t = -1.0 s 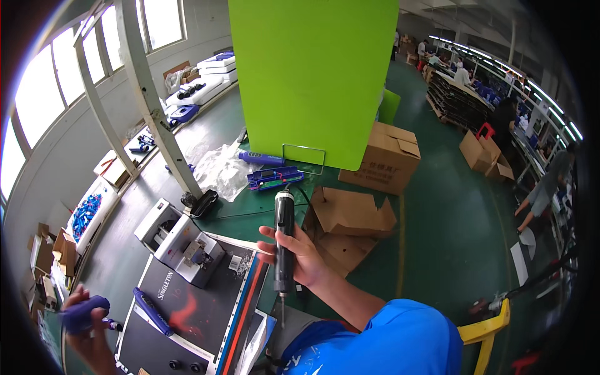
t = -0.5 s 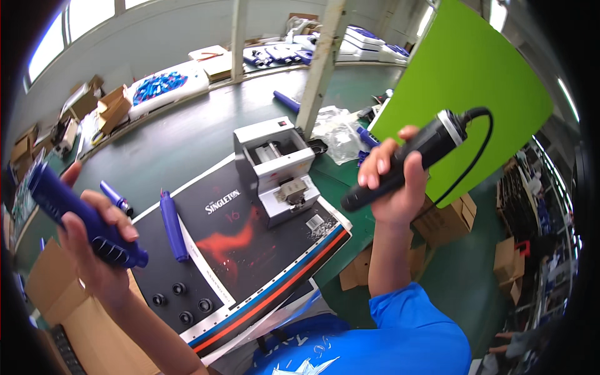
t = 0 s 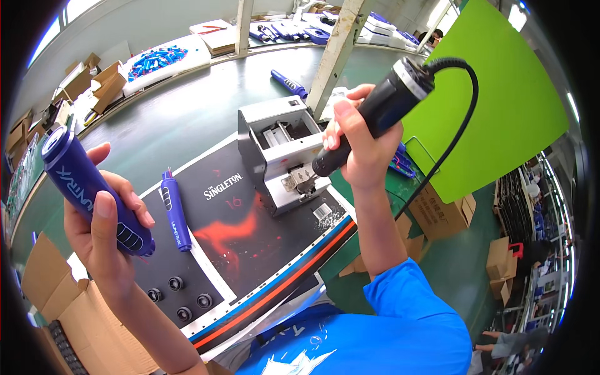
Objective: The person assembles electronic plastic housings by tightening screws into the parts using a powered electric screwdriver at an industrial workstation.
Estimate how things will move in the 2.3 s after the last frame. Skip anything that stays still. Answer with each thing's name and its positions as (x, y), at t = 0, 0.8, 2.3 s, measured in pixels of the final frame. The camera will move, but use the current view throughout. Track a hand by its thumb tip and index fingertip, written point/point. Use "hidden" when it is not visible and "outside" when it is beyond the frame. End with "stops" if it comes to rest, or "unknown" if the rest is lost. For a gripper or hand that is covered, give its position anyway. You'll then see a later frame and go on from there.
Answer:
black electric screwdriver: (372, 116) (399, 168) (345, 315)
blue plastic housing: (96, 195) (144, 184) (161, 182)
left hand: (100, 190)/(104, 147) (114, 164)/(156, 130) (179, 152)/(165, 148)
right hand: (335, 105)/(346, 99) (394, 149)/(403, 135) (407, 370)/(419, 293)

